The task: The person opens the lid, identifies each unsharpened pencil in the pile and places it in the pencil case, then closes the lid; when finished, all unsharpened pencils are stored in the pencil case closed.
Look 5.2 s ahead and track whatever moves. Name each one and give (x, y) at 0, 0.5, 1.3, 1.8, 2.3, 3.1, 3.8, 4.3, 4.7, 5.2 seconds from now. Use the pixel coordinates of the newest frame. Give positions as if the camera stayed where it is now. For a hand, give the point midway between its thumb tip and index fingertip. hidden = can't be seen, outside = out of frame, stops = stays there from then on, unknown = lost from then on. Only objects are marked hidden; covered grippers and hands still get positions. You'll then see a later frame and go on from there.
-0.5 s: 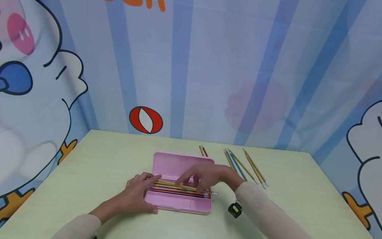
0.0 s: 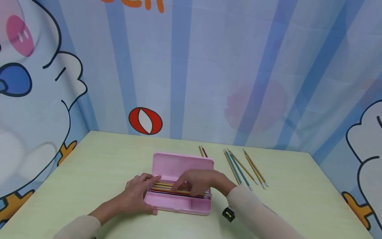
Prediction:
yellow unsharpened pencil: (205, 163) (205, 163) (205, 163) (205, 163) (205, 163) (212, 164) (218, 166) (222, 162) (224, 162) (224, 151)
red sharpened pencil: (210, 164) (210, 164) (210, 164) (210, 164) (211, 164) (216, 164) (225, 166) stops
right hand: (181, 188) (181, 186) (208, 147) (207, 160) (204, 163) (210, 161) (221, 165) (222, 162) (222, 158) (219, 147)

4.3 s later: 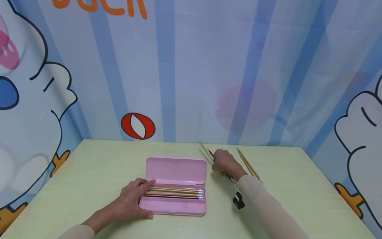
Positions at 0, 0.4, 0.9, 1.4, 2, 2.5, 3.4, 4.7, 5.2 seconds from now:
yellow unsharpened pencil: (215, 162) (218, 161) (217, 151) (200, 149) (185, 175) (179, 185) (174, 189) stops
right hand: (216, 162) (216, 157) (213, 147) (200, 149) (189, 172) (184, 179) (180, 185) (179, 186) (180, 179)

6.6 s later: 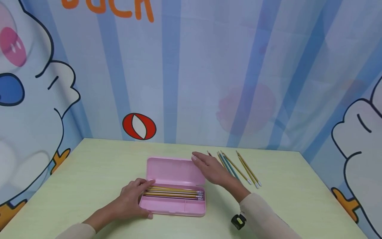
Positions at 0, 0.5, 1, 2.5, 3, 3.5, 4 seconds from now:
pink pencil case: (174, 187) (174, 189) (174, 191) (176, 197) stops
left hand: (158, 191) (156, 190) (153, 184) (170, 203) (171, 209) stops
right hand: (192, 152) (192, 158) (191, 164) (187, 200) (189, 205) unknown

